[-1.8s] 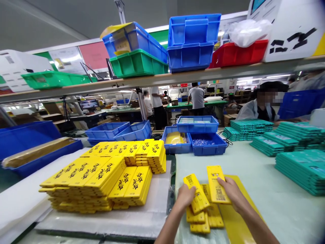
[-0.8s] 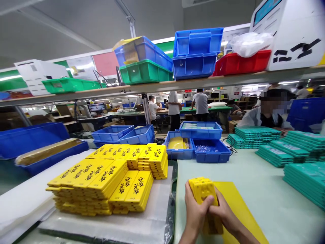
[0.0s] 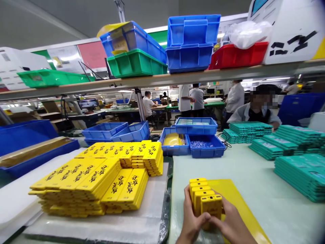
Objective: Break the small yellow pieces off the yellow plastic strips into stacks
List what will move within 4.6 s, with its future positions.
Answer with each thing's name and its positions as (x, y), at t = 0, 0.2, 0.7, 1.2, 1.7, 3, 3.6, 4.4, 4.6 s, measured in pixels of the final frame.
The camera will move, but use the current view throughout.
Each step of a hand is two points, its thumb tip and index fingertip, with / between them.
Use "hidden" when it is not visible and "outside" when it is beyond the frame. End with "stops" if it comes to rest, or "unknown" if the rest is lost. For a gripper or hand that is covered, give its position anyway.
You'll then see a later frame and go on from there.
stack of yellow power banks: (205, 201) (204, 199) (209, 203) (207, 203) (208, 208) (205, 197) (204, 201) stops
nearly empty yellow backing sheet: (240, 205) (240, 205) (240, 205) (240, 205) (240, 205) (240, 205) (224, 192) (238, 206) (236, 208)
left hand: (208, 214)/(194, 184) (207, 210)/(194, 184) (208, 222)/(195, 185) (219, 223)/(199, 189) (163, 197)/(156, 181) (195, 188)/(195, 174) (210, 207)/(190, 180) (213, 216)/(191, 180) (211, 216)/(190, 181)
right hand: (207, 216)/(205, 198) (215, 221)/(209, 208) (217, 208)/(204, 184) (204, 220)/(196, 195) (205, 225)/(204, 197) (201, 221)/(196, 182) (225, 201)/(223, 190) (219, 187)/(216, 187) (218, 188)/(216, 185)

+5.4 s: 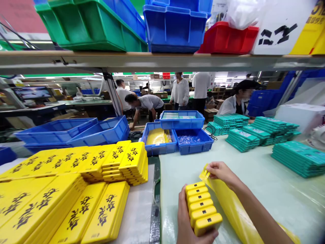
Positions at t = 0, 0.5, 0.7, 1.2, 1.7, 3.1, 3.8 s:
stack of yellow power banks: (202, 207) (203, 208) (205, 210) stops
nearly empty yellow backing sheet: (236, 211) (240, 228) stops
small yellow plastic piece: (206, 167) (204, 171) (196, 183) (194, 188) (193, 189) (194, 190) (199, 188)
left hand: (214, 232)/(182, 188) (213, 234)/(184, 187) (214, 236)/(182, 187) (216, 238)/(185, 187) (217, 237)/(184, 187) (218, 241)/(184, 187) (219, 240)/(187, 186)
right hand: (205, 169)/(207, 171) (207, 166)/(208, 170) (200, 175)/(204, 179) (200, 182)/(201, 186) (199, 183)/(201, 187) (198, 188)/(200, 191) (199, 183)/(197, 178)

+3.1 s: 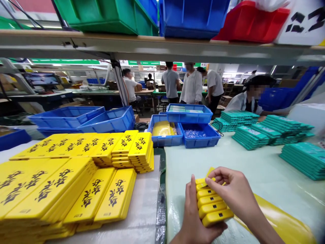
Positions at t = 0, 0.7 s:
right hand: (207, 179)/(208, 182) (207, 175)/(204, 170)

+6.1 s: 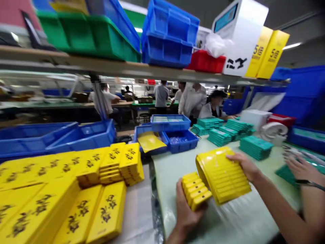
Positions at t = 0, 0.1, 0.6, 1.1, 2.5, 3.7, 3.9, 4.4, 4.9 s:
stack of yellow power banks: (195, 190) (194, 192) (192, 193) (193, 193) (192, 193) (184, 193) (187, 193) (188, 194) (189, 196)
sheet of yellow plastic strips: (223, 175) (232, 198) (231, 190) (221, 194) (217, 197) (262, 200) (225, 203) (218, 203) (211, 197)
left hand: (206, 206)/(184, 179) (204, 205)/(182, 180) (203, 204)/(180, 179) (203, 206)/(181, 179) (201, 205)/(180, 178) (192, 195)/(170, 179) (196, 202)/(173, 182) (198, 204)/(174, 183) (198, 208)/(173, 184)
right hand: (222, 160)/(220, 161) (233, 181)/(230, 183) (230, 172)/(221, 163) (224, 181)/(220, 180) (237, 211)/(240, 202) (214, 154)/(214, 155) (197, 161)/(189, 157) (200, 171)/(201, 170) (200, 171)/(200, 172)

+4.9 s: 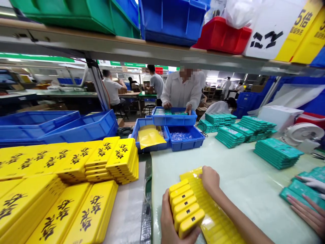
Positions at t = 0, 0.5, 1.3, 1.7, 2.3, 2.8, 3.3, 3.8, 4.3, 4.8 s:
sheet of yellow plastic strips: (213, 210) (214, 212) (214, 213) (214, 212) (215, 213) outside stops
small yellow plastic piece: hidden hidden hidden hidden (194, 171) (196, 164) (184, 198) (179, 202) (186, 198) (185, 201)
left hand: (195, 224)/(168, 189) (196, 227)/(168, 189) (198, 230)/(168, 189) (197, 229)/(168, 189) (196, 229)/(169, 190) (197, 230)/(168, 191) (199, 233)/(169, 191) stops
right hand: (203, 174)/(203, 174) (202, 174)/(204, 172) (202, 174)/(203, 174) (202, 174)/(203, 174) (198, 171)/(201, 174) (199, 161)/(202, 165) (185, 188)/(193, 193) (184, 194)/(191, 199) (197, 181)/(196, 176) (196, 191)/(194, 192)

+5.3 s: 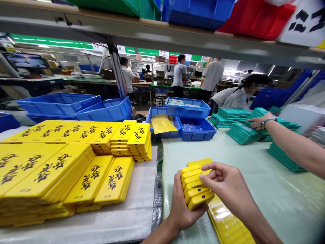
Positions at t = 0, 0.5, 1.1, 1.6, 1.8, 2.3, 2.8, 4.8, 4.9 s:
sheet of yellow plastic strips: (223, 217) (223, 217) (223, 217) (223, 217) (223, 217) (223, 217) (223, 217) (219, 207) (220, 206)
right hand: (201, 176)/(201, 171) (200, 176)/(198, 175) (200, 177)/(198, 176) (201, 177)/(198, 177) (200, 178)/(198, 177) (199, 168)/(195, 161) (200, 164)/(193, 165) (209, 166)/(210, 164) (209, 166)/(209, 163)

